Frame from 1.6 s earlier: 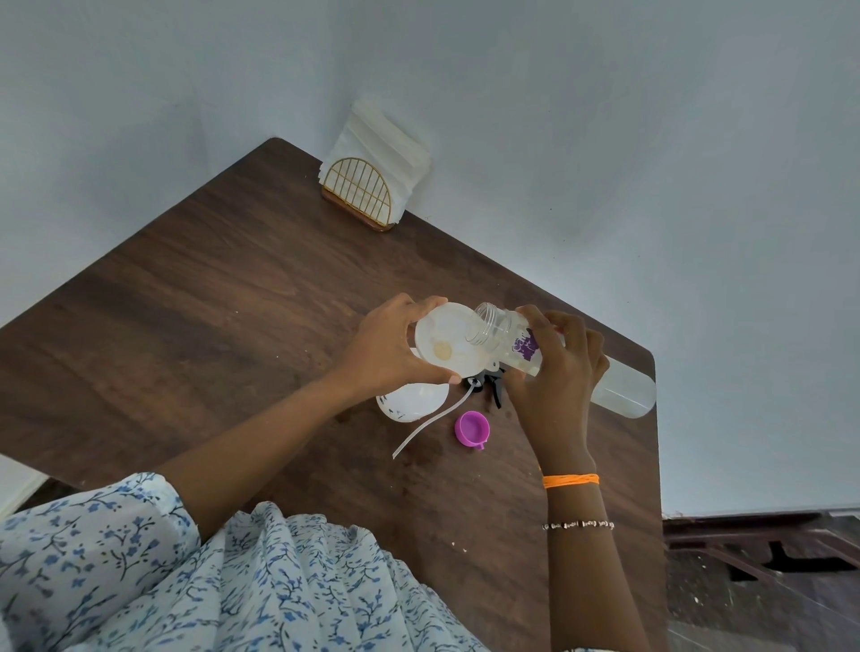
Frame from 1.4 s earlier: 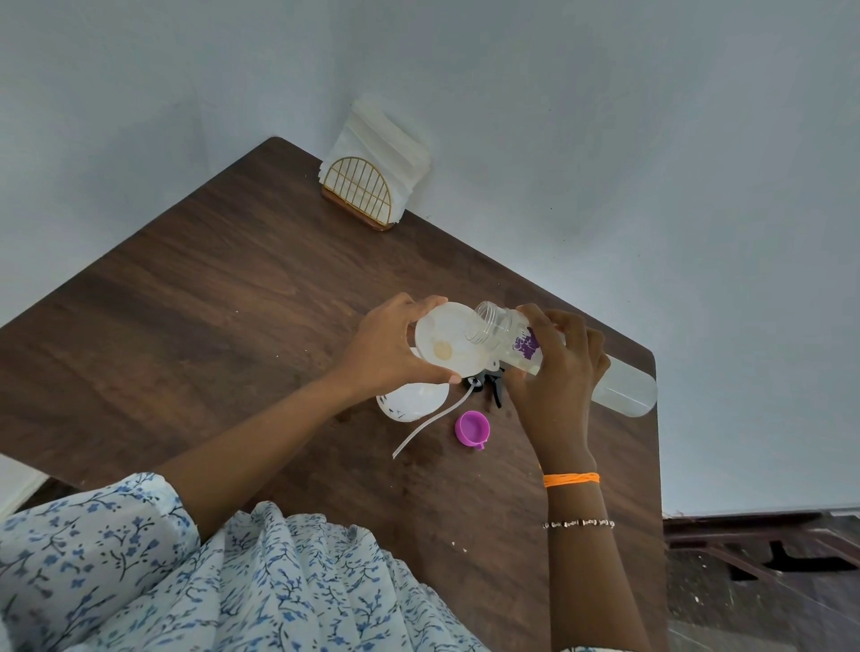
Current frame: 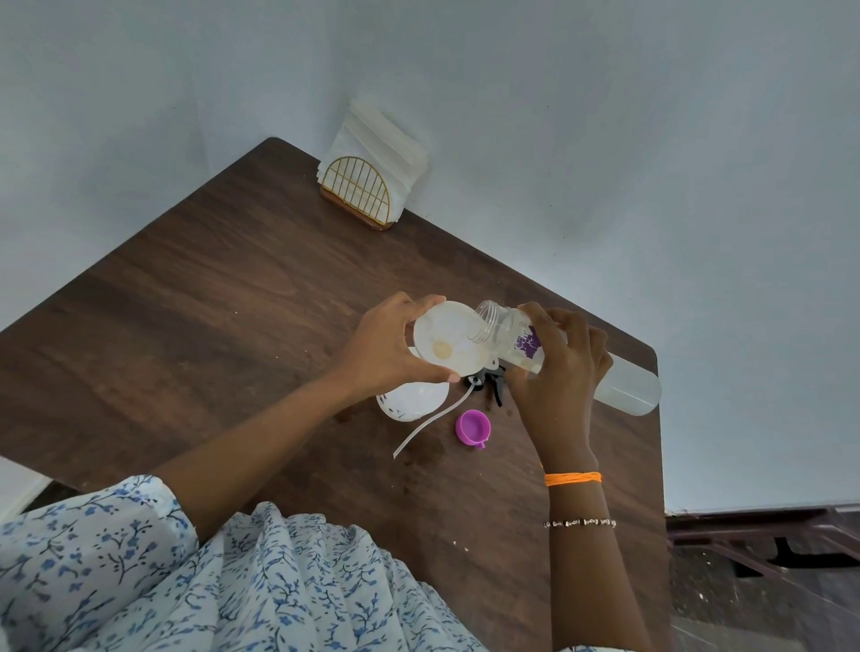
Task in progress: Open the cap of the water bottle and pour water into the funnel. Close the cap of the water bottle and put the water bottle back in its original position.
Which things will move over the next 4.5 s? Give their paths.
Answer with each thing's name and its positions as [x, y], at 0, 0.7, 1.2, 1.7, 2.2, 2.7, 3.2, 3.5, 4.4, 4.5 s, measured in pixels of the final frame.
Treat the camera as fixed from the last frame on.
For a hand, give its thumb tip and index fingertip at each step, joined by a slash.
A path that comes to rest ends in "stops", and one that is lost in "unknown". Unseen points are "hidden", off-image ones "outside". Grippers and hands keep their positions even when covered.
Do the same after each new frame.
clear plastic water bottle: [563, 358] [562, 357] [562, 357] [552, 356] [558, 334] [599, 261] [578, 229] [566, 215] [567, 195] [572, 184]
purple bottle cap: [473, 428] [473, 428] [473, 428] [473, 428] [473, 428] [473, 428] [473, 428] [474, 427] [596, 305] [638, 258]
left hand: [458, 372]/[441, 294] [458, 371]/[441, 293] [458, 372]/[440, 292] [460, 369]/[440, 288] [461, 332]/[444, 283] [545, 319]/[553, 250] [562, 286]/[556, 230] [554, 273]/[549, 214] [556, 250]/[546, 182] [560, 242]/[548, 169]
right hand: [509, 364]/[524, 309] [510, 365]/[523, 310] [507, 363]/[524, 309] [500, 356]/[526, 306] [543, 330]/[565, 297] [585, 242]/[634, 217] [627, 286]/[607, 278] [475, 424]/[484, 404] [559, 313]/[621, 292] [594, 272]/[665, 247]

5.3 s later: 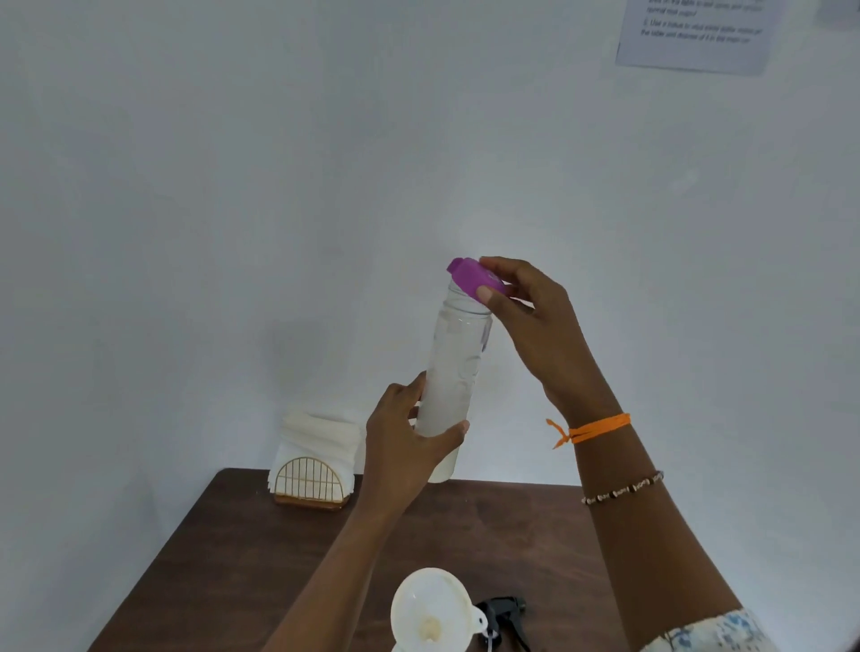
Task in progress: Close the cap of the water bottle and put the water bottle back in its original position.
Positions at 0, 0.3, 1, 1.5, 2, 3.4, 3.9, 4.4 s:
purple bottle cap: [474, 278] [468, 269] [461, 273] [459, 276] [458, 271] [478, 278] [474, 279] [472, 283]
right hand: [482, 287]/[478, 258] [482, 270]/[460, 249] [480, 267]/[458, 257] [477, 268]/[477, 246] [464, 272]/[485, 245] [469, 282]/[507, 246] [472, 276]/[514, 244] [475, 280]/[515, 238]

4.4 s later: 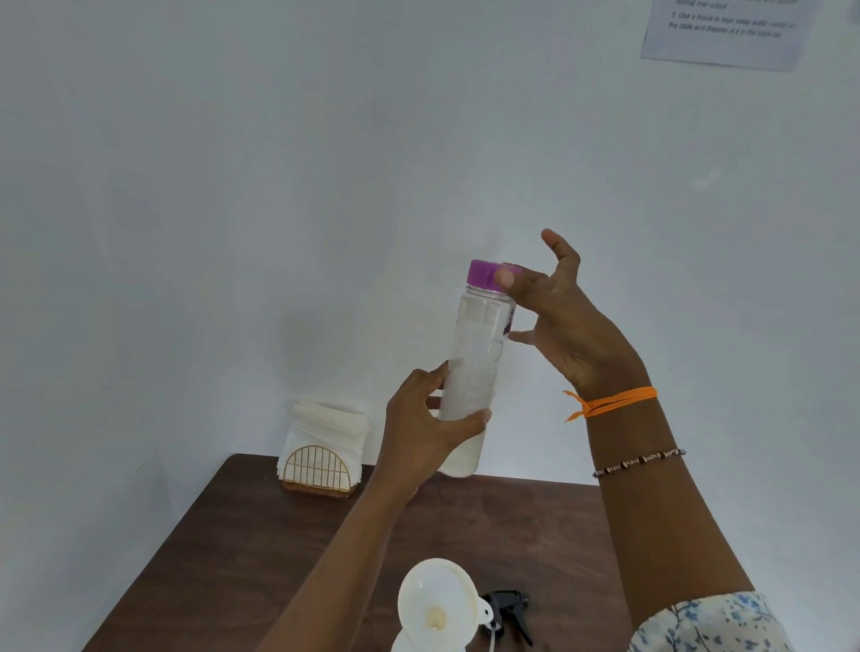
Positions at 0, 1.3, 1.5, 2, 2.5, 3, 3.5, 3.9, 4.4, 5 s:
clear plastic water bottle: [474, 372] [481, 377] [483, 385] [477, 389] [481, 394] [477, 388] [459, 441] [419, 460] [404, 446] [398, 446]
purple bottle cap: [493, 277] [502, 280] [502, 281] [498, 292] [504, 300] [500, 300] [477, 372] [424, 412] [410, 413] [401, 410]
left hand: [488, 402]/[453, 359] [494, 409]/[462, 361] [490, 419]/[480, 376] [490, 407]/[474, 374] [497, 410]/[468, 374] [491, 404]/[464, 366] [451, 468]/[438, 440] [391, 485]/[394, 469] [381, 481]/[380, 470] [384, 473]/[383, 464]
right hand: [495, 274]/[535, 233] [504, 267]/[521, 244] [507, 272]/[490, 253] [489, 284]/[481, 268] [490, 286]/[492, 277] [475, 344]/[492, 306] [447, 426]/[460, 404] [403, 455]/[421, 434] [391, 448]/[408, 433] [397, 454]/[415, 440]

